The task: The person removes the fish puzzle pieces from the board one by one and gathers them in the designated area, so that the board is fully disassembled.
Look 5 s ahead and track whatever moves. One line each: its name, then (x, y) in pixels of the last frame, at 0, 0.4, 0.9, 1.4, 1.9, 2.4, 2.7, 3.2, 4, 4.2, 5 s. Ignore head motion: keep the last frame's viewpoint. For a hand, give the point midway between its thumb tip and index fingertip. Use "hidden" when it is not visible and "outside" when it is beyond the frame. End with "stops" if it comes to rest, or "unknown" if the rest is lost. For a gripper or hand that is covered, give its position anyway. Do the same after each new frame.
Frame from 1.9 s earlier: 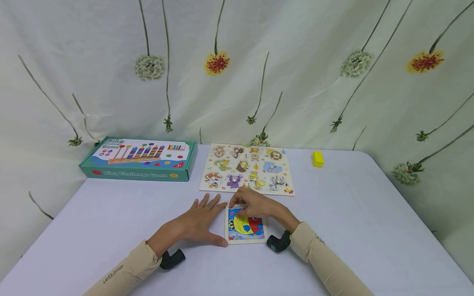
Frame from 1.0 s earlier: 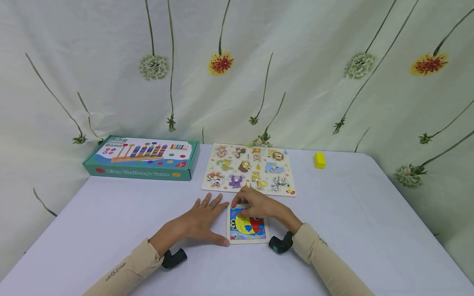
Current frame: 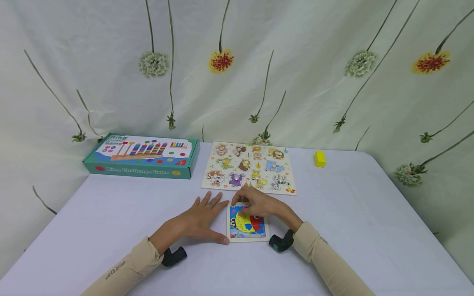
blue and yellow corner puzzle piece: (236, 210) (235, 209) (235, 209) (235, 209) (235, 208) (234, 208) (235, 209) (235, 208) (240, 206) (249, 204) (279, 208)
right hand: (227, 209) (228, 208) (227, 207) (227, 205) (227, 205) (228, 205) (228, 206) (229, 205) (234, 202) (243, 201) (272, 204)

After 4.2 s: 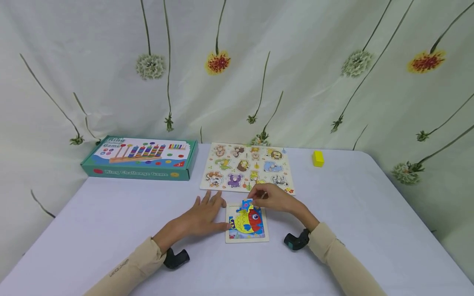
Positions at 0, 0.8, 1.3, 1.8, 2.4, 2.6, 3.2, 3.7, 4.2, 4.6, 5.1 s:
blue and yellow corner puzzle piece: (247, 205) (277, 208) (278, 209) (279, 209) (278, 210) (278, 210) (278, 210) hidden hidden hidden hidden
right hand: (242, 201) (270, 204) (271, 205) (272, 206) (271, 205) (271, 204) (262, 200) (239, 206) (234, 212) stops

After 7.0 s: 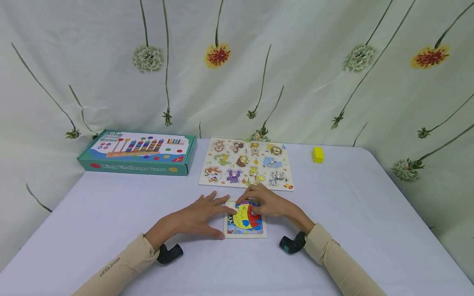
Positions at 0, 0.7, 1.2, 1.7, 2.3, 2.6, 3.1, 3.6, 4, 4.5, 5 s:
yellow fish-back edge puzzle piece: (243, 206) (244, 205) (243, 205) (244, 204) (243, 203) (244, 200) (258, 191) (281, 194) (290, 201) (294, 206) (293, 206)
right hand: (235, 206) (235, 204) (235, 203) (236, 201) (237, 199) (238, 195) (253, 189) (275, 191) (285, 198) (289, 202) (288, 203)

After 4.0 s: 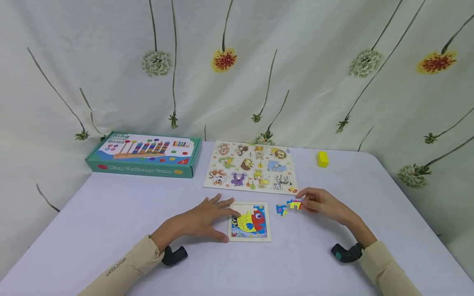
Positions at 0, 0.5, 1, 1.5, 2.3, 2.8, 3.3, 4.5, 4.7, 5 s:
right hand: (290, 202) (293, 206) (293, 206) (292, 205) (270, 198) (248, 209) (248, 213) stops

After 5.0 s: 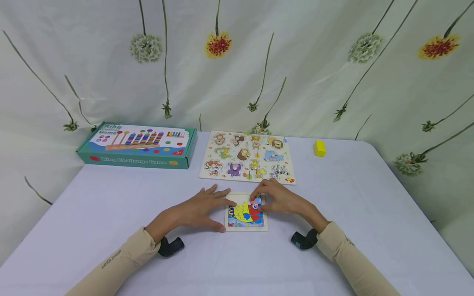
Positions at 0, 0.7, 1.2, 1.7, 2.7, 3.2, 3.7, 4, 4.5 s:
red and blue fish-head corner puzzle piece: (256, 201) (256, 200) (255, 199) (256, 198) (262, 191) (280, 190) (303, 191) (312, 197) (312, 200)
right hand: (244, 205) (246, 200) (246, 199) (246, 198) (252, 191) (272, 189) (293, 193) (303, 197) (304, 199)

